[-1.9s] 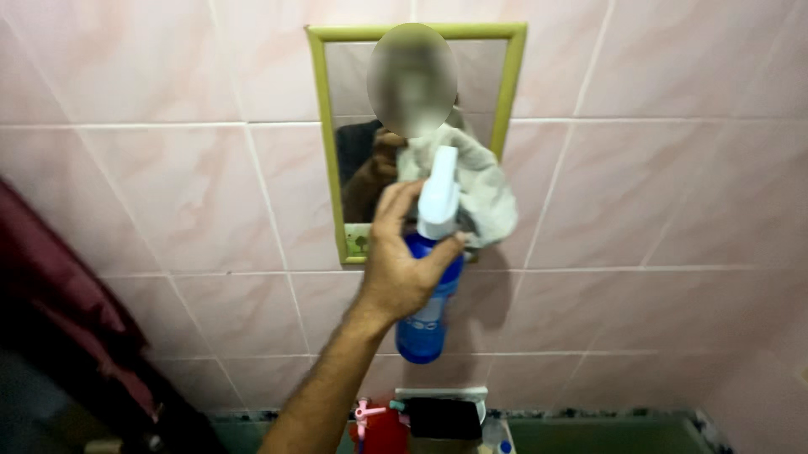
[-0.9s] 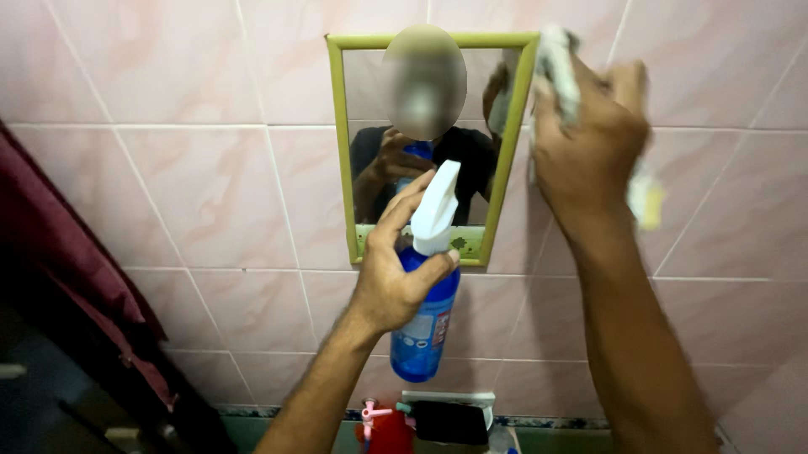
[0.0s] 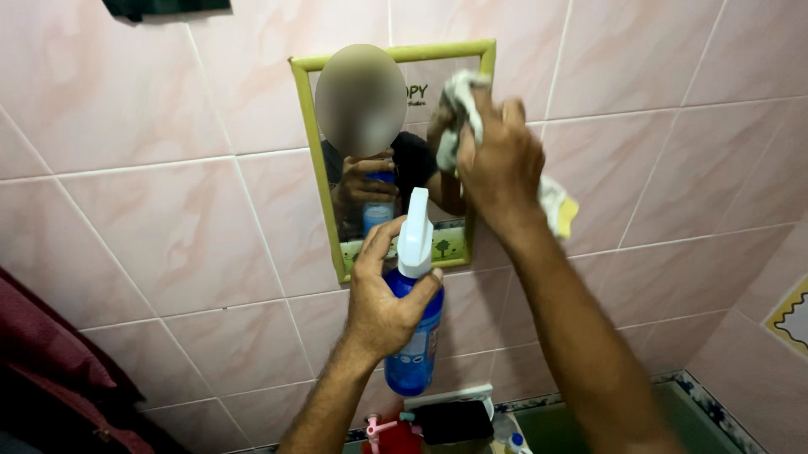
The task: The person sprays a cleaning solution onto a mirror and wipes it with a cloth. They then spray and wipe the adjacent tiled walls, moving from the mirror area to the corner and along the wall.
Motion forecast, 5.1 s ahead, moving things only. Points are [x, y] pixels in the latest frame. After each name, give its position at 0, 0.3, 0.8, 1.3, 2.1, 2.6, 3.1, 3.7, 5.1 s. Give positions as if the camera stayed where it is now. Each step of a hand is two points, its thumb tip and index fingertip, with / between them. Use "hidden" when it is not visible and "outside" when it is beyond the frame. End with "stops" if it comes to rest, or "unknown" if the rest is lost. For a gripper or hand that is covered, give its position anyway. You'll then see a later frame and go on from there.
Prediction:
blue spray bottle with white trigger: [413, 305] [409, 308] [404, 312] [399, 317] [391, 321] [392, 320] [392, 323] [391, 325] [374, 335]
off-white cloth with yellow cuff: [499, 145] [496, 156] [492, 203] [501, 125] [488, 136] [510, 121] [508, 252] [490, 120] [459, 166]
left hand: [435, 274]/[417, 219] [433, 279]/[414, 224] [427, 282]/[405, 229] [425, 290]/[399, 234] [413, 295]/[387, 237] [413, 292]/[388, 237] [413, 296]/[388, 242] [413, 297]/[381, 240] [397, 314]/[367, 254]
right hand: [471, 125]/[473, 89] [468, 138]/[470, 102] [463, 194]/[463, 155] [458, 102]/[456, 78] [377, 111]/[373, 86] [452, 97]/[454, 79] [455, 250]/[438, 223] [387, 104]/[381, 80] [370, 158]/[352, 147]

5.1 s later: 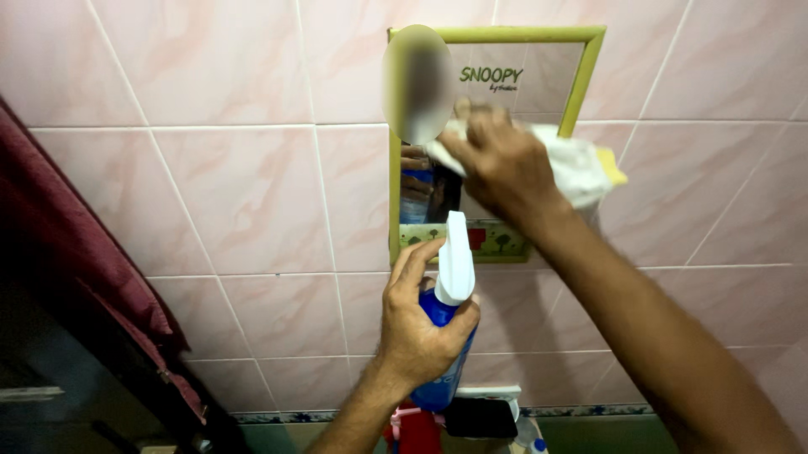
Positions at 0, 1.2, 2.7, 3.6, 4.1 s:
blue spray bottle with white trigger: [446, 322] [433, 329] [436, 325] [456, 306] [454, 332]
off-white cloth with yellow cuff: [553, 161] [546, 129] [547, 246] [576, 231] [600, 169]
left hand: [471, 305]/[446, 240] [457, 304]/[430, 243] [457, 300]/[433, 245] [475, 280]/[455, 227] [471, 306]/[452, 254]
right hand: [457, 143]/[441, 129] [440, 102]/[429, 80] [462, 249]/[448, 232] [492, 222]/[481, 203] [520, 155]/[513, 134]

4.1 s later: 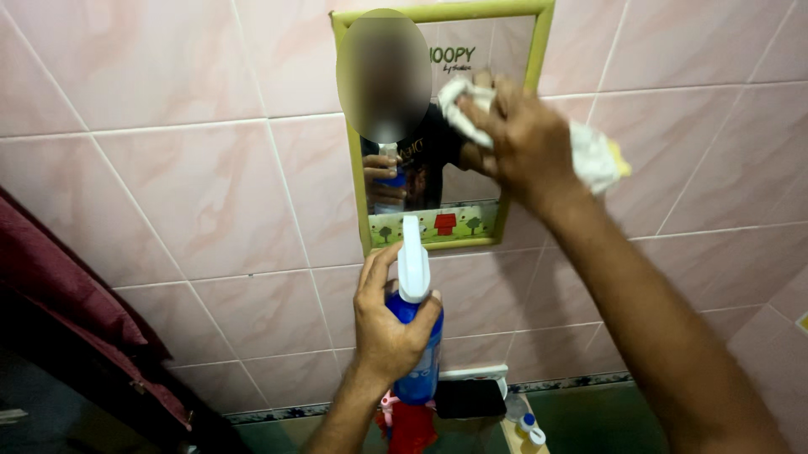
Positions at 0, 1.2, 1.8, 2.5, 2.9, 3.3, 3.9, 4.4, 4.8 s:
blue spray bottle with white trigger: [415, 322] [431, 341] [421, 351] [435, 351] [436, 331] [408, 307] [390, 301] [387, 308] [390, 321]
off-white cloth with yellow cuff: [555, 141] [525, 276] [503, 249] [513, 246] [519, 244] [533, 243] [507, 238] [491, 241] [539, 248]
left hand: [432, 294]/[409, 242] [452, 317]/[422, 278] [438, 327]/[409, 286] [456, 330]/[427, 287] [456, 313]/[428, 270] [429, 286]/[401, 242] [408, 283]/[381, 243] [401, 290]/[376, 251] [404, 303]/[379, 261]
right hand: [475, 132]/[465, 110] [497, 267]/[478, 242] [430, 243]/[420, 222] [449, 239]/[435, 217] [452, 236]/[444, 217] [477, 239]/[459, 217] [437, 234]/[422, 216] [426, 239]/[409, 217] [472, 241]/[456, 222]

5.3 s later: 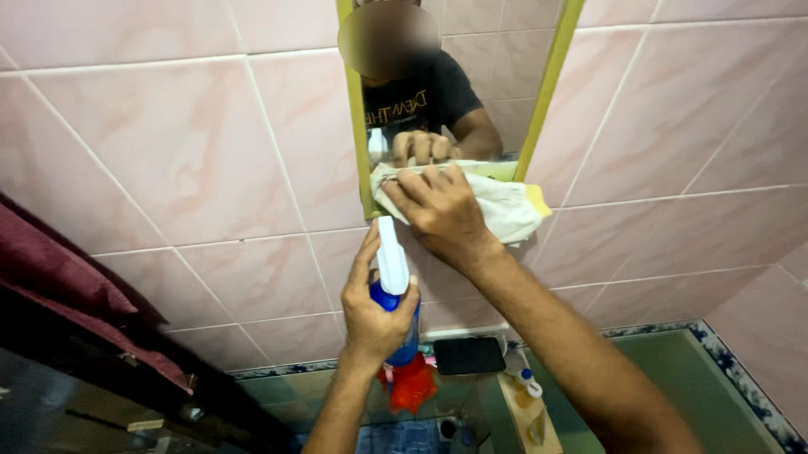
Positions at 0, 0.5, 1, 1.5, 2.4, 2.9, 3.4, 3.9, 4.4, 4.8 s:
blue spray bottle with white trigger: [395, 300] [413, 308] [436, 315] [454, 312] [450, 324] [442, 324] [403, 323] [391, 332] [383, 349] [380, 350]
off-white cloth with yellow cuff: [486, 202] [559, 194] [518, 196] [591, 40] [609, 0] [555, 16] [493, 34] [439, 151] [420, 237] [421, 208]
left hand: [414, 278]/[383, 231] [434, 288]/[403, 238] [461, 296]/[432, 246] [478, 299]/[451, 244] [479, 312]/[449, 254] [470, 314]/[438, 252] [430, 310]/[395, 250] [417, 315]/[382, 260] [410, 331]/[374, 277] [407, 332]/[371, 279]
right hand: [411, 205]/[395, 182] [517, 187]/[506, 163] [523, 183]/[531, 159] [600, 8]/outside outside unknown

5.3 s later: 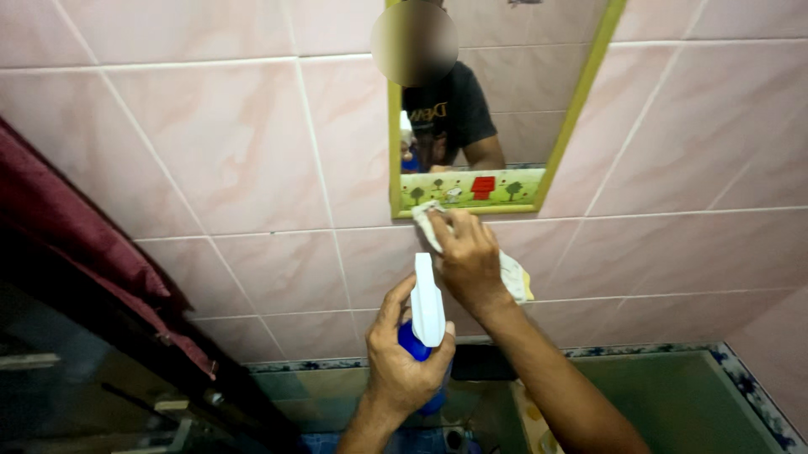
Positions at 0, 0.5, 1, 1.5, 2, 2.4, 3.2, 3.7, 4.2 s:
blue spray bottle with white trigger: [423, 340] [454, 335] [513, 367] [552, 373] [687, 333] outside outside outside outside
off-white cloth with yellow cuff: [477, 255] [540, 240] [558, 298] [618, 323] [691, 248] outside outside outside outside
left hand: [449, 326]/[418, 273] [479, 319]/[455, 268] [547, 369]/[558, 313] [588, 372]/[599, 317] [725, 344]/[697, 257] outside outside outside outside
right hand: [440, 243]/[432, 209] [540, 229]/[539, 207] [548, 277]/[552, 267] [624, 314]/[615, 284] [675, 338]/[734, 274] outside outside outside outside

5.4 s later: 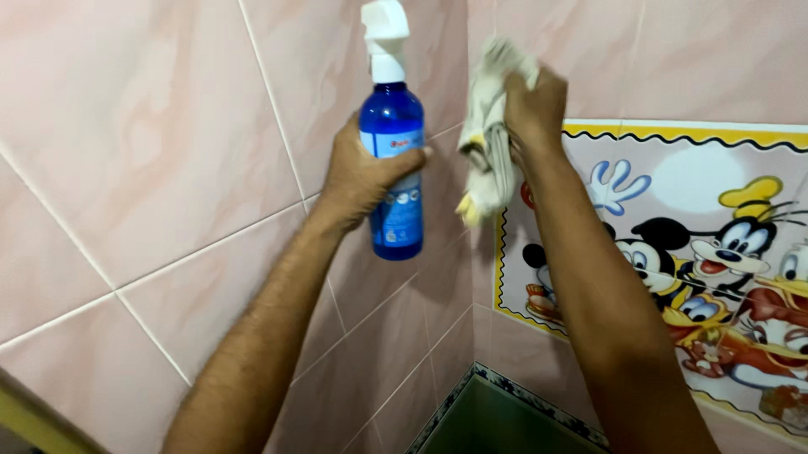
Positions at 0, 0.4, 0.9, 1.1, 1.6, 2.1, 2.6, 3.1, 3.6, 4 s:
blue spray bottle with white trigger: [393, 141] [372, 118] [382, 87] [379, 97] [363, 97] [363, 106] [370, 103] [383, 114] [383, 113] [371, 114]
off-white cloth with yellow cuff: [490, 126] [441, 105] [452, 23] [441, 11] [449, 19] [440, 46] [446, 93] [456, 89] [455, 67] [433, 47]
left hand: [424, 155]/[403, 121] [402, 123]/[386, 101] [411, 85]/[382, 63] [403, 94]/[379, 70] [388, 96]/[366, 72] [391, 107]/[364, 75] [398, 106]/[371, 71] [410, 113]/[385, 78] [409, 110]/[383, 81] [400, 111]/[376, 83]
right hand: [507, 76]/[503, 73] [401, 83]/[415, 51] [404, 4]/outside outside outside outside [442, 50]/[454, 29] [455, 58]/[464, 50] [455, 36]/[456, 30] [431, 13]/[432, 12]

